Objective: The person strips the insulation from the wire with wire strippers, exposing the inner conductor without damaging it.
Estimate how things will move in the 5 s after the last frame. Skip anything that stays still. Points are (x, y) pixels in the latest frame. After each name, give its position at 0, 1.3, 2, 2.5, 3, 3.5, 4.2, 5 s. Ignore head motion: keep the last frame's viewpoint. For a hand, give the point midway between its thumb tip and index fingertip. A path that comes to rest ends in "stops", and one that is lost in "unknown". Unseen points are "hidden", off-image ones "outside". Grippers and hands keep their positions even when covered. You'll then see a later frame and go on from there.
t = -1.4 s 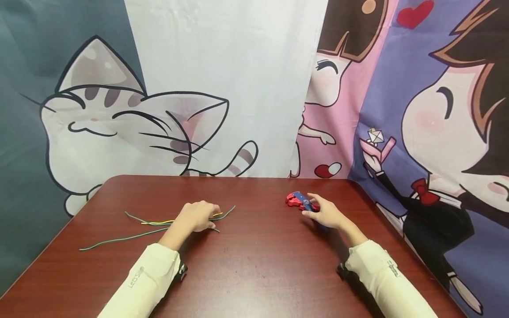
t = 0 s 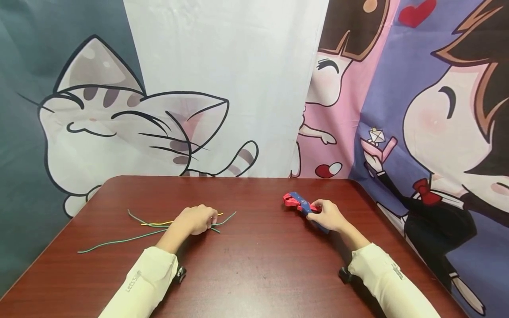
red and blue wire stripper: (306, 208) (294, 210) (298, 204) (292, 209) (292, 211) (290, 213) (286, 215) (282, 215)
green wire: (169, 226) (177, 228) (190, 210) (193, 208) (197, 206) (197, 207) (199, 208) (198, 216)
green wire: (149, 234) (149, 234) (149, 234) (149, 234) (146, 244) (147, 245) (145, 256) hidden
left hand: (208, 225) (229, 219) (235, 208) (242, 206) (242, 198) (246, 195) (246, 191) (249, 192)
right hand: (309, 212) (288, 221) (289, 211) (282, 221) (285, 230) (282, 230) (276, 233) (271, 234)

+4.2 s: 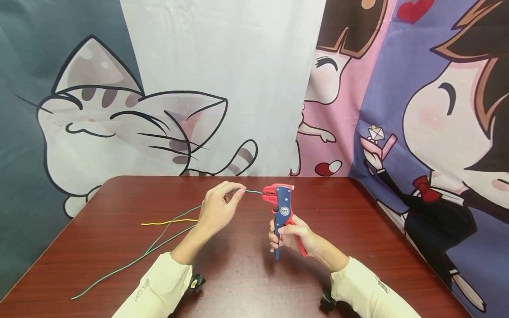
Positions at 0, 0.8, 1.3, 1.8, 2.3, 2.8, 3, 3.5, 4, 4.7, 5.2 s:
green wire: (197, 208) (196, 215) (197, 222) (198, 224) (199, 225) (199, 225) (199, 225) (199, 225) (199, 226) (200, 226) (203, 224)
green wire: (145, 255) hidden hidden (188, 239) (187, 240) (187, 241) (187, 241) (187, 241) hidden hidden hidden

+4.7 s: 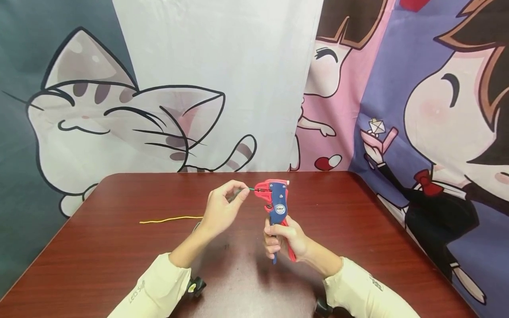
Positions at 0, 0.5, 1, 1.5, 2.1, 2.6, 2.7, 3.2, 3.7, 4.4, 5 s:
green wire: (198, 224) (201, 223) (250, 188) (250, 188) (251, 189) (252, 190) (252, 190) (255, 191) (254, 190) (251, 193) (251, 193)
right hand: (268, 234) (270, 236) (271, 231) (265, 224) (263, 224) (268, 233) (269, 233) stops

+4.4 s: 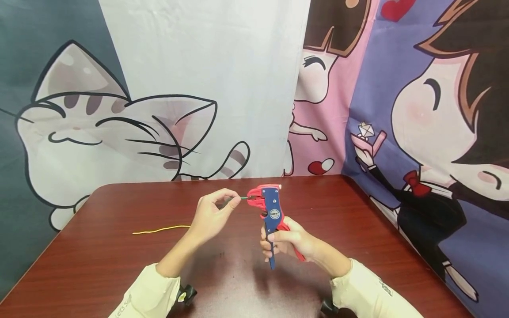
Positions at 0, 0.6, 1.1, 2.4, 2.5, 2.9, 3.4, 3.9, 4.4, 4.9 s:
red and blue wire stripper: (274, 217) (275, 218) (275, 217) (273, 217) (272, 217) (275, 217) (275, 217) (273, 218) (319, 198) (317, 200)
green wire: (244, 199) (244, 199) (244, 197) (185, 241) (187, 239) (240, 198) (179, 254) (184, 250) (158, 249) (190, 184)
left hand: (240, 200) (240, 199) (240, 198) (232, 198) (232, 199) (234, 199) (232, 195) (230, 195) (176, 179) (182, 185)
right hand: (266, 240) (266, 239) (263, 240) (265, 237) (264, 239) (266, 237) (266, 237) (266, 236) (303, 210) (305, 210)

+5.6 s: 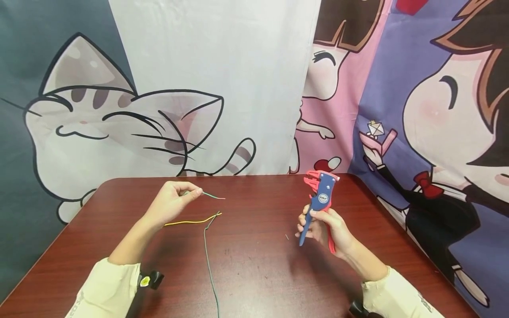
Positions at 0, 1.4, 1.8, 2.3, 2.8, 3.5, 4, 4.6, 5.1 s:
red and blue wire stripper: (321, 202) (311, 207) (309, 210) (306, 211) (305, 212) (303, 214) stops
green wire: (209, 194) (169, 245) (166, 245) (166, 245) (167, 247) (171, 262) stops
green wire: (212, 277) (212, 277) (212, 277) (212, 277) (212, 277) (212, 277) (212, 277) (211, 278) (182, 271)
left hand: (200, 194) (200, 209) (195, 213) (192, 217) (192, 213) (204, 218) (209, 219) (211, 226) (208, 223)
right hand: (308, 214) (298, 220) (296, 223) (294, 225) (293, 227) (291, 229) stops

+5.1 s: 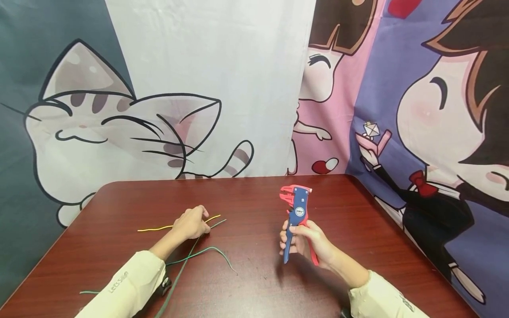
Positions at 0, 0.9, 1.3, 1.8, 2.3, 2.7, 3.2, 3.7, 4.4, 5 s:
red and blue wire stripper: (299, 216) (297, 216) (294, 215) (289, 214) (286, 212) (288, 212) (285, 212) stops
green wire: (171, 263) (170, 255) (170, 255) (172, 266) (86, 302) (96, 293) stops
green wire: (181, 272) (187, 258) (191, 252) (194, 249) (187, 232) (249, 189) (251, 190) (250, 194) stops
left hand: (207, 225) (217, 208) (217, 193) (225, 189) (231, 185) (241, 192) (242, 192) (246, 195) stops
right hand: (287, 230) (285, 230) (282, 228) (278, 229) (274, 228) (276, 229) (274, 229) (273, 235) stops

